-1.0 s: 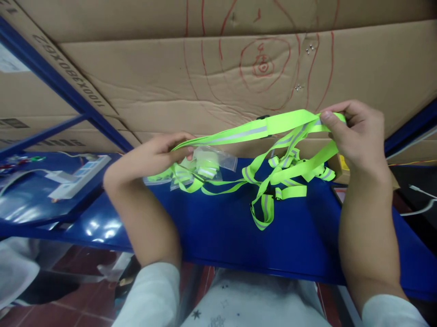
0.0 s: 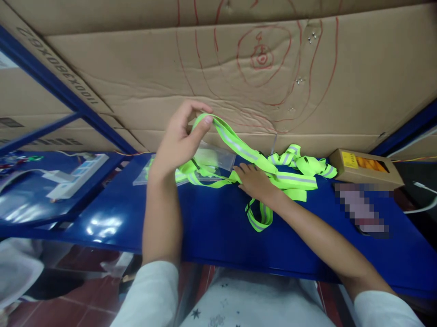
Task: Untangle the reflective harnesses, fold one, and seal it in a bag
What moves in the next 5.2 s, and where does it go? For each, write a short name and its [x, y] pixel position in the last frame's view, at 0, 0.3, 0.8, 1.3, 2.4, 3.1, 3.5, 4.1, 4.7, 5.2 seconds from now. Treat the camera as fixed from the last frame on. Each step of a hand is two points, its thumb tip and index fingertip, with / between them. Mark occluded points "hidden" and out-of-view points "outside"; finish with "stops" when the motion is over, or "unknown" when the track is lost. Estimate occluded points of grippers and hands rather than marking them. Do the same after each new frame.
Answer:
neon green reflective harness: [249, 163] [238, 167] [229, 158] [230, 177] [269, 177] [266, 185] [265, 186] [270, 182] [265, 186] [257, 190]
left hand: [215, 118]/[213, 114] [190, 108]/[183, 105] unknown
right hand: [241, 184]/[233, 171] [251, 182]/[242, 176] [262, 181]/[247, 171] [245, 170]/[239, 159] [276, 137]/[267, 120] [294, 178]/[303, 189] [303, 176]/[317, 187] [251, 214]/[243, 210] [250, 225]/[234, 219] [255, 220]/[247, 209]

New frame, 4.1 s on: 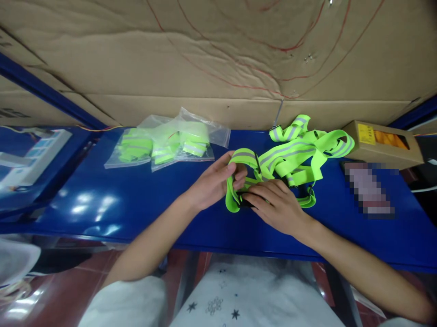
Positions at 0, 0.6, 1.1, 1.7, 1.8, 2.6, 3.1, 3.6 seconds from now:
neon green reflective harness: [277, 165] [269, 169] [257, 172] [251, 185] [250, 186] [258, 201] [256, 206] [255, 185]
left hand: [240, 164]/[241, 163] [211, 136]/[222, 151] unknown
right hand: [251, 201]/[242, 197] [249, 211]/[231, 206] [254, 206]/[246, 193] [265, 196]/[264, 194] [267, 196]/[266, 198] [284, 224]/[279, 221] [275, 171]/[270, 167] [283, 147]/[274, 141]

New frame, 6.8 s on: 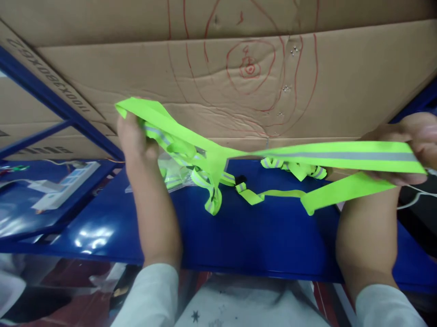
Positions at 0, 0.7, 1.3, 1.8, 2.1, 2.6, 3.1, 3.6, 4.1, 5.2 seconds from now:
neon green reflective harness: [218, 159] [208, 175] [204, 169] [220, 162] [220, 164] [209, 177] [212, 175] [236, 169] [263, 158] [263, 157]
left hand: [144, 102]/[143, 108] [171, 100]/[178, 100] [133, 96]/[136, 102] [177, 132]/[176, 128] [191, 128]/[189, 128] [187, 116]/[186, 119] [194, 98]/[196, 105] [187, 111]/[187, 115] [199, 159]/[198, 139] [203, 145]/[205, 141]
right hand: [435, 121]/[347, 117] [260, 178]/[257, 171] [267, 144]/[270, 143] unknown

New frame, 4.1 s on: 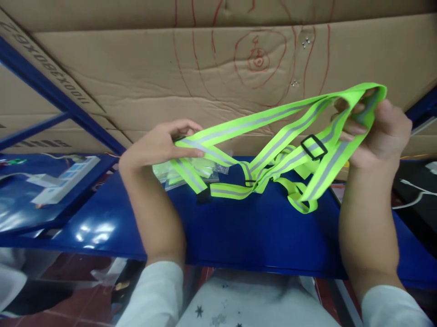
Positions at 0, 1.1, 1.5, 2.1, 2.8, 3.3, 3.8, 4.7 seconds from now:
neon green reflective harness: [273, 154] [270, 153] [277, 161] [251, 179] [251, 176] [251, 186] [251, 190] [266, 178]
left hand: [206, 154]/[204, 134] [208, 140]/[210, 136] [257, 180]/[271, 159] [248, 130]/[245, 121] [239, 121]/[239, 103] [242, 151]/[246, 143] [244, 145]/[253, 151] [267, 124]/[262, 141]
right hand: [378, 106]/[360, 105] [338, 89]/[313, 109] [323, 93]/[288, 117] [298, 185]/[262, 157] [294, 187]/[281, 192] [285, 183]/[254, 161] unknown

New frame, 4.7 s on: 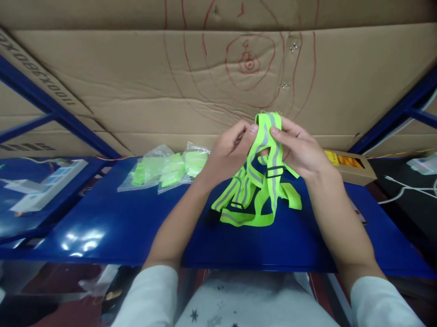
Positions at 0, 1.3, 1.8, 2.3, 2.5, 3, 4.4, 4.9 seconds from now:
neon green reflective harness: [258, 177] [268, 172] [253, 168] [253, 144] [251, 140] [251, 119] [262, 156] [263, 174]
left hand: [257, 125]/[253, 142] [275, 147]/[265, 135] [244, 121]/[241, 129] [175, 111]/[199, 94] [172, 115]/[178, 92] [68, 74]/[121, 59] [201, 125]/[201, 124] [264, 187]/[268, 180]
right hand: [268, 130]/[258, 118] [294, 113]/[255, 119] [255, 156]/[254, 123] [269, 133]/[273, 101] [276, 126]/[280, 91] [295, 120]/[290, 91] [278, 134]/[284, 102] [273, 158]/[268, 150]

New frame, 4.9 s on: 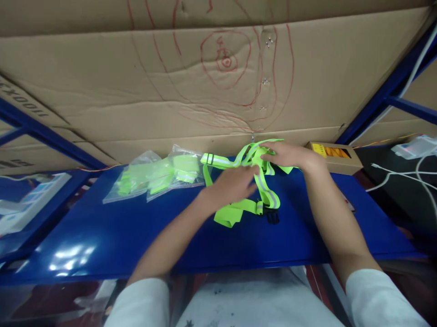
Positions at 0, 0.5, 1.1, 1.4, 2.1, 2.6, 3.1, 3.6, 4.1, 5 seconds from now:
neon green reflective harness: [253, 173] [251, 176] [247, 181] [248, 183] [247, 179] [250, 182] stops
left hand: [254, 185]/[257, 178] [262, 226]/[258, 211] [249, 226]/[248, 209] [245, 231]/[244, 214] [254, 221]/[252, 203] [252, 232]/[254, 214] [260, 228]/[258, 213] [248, 247]/[249, 232] [255, 212]/[250, 229] [224, 225]/[245, 205]
right hand: [262, 156]/[257, 148] [270, 190]/[264, 194] [261, 227]/[254, 208] [266, 235]/[258, 218] [265, 216]/[259, 205] [269, 229]/[263, 220] [268, 230]/[265, 224] [275, 244]/[273, 240] [265, 215]/[253, 217] [262, 216]/[266, 226]

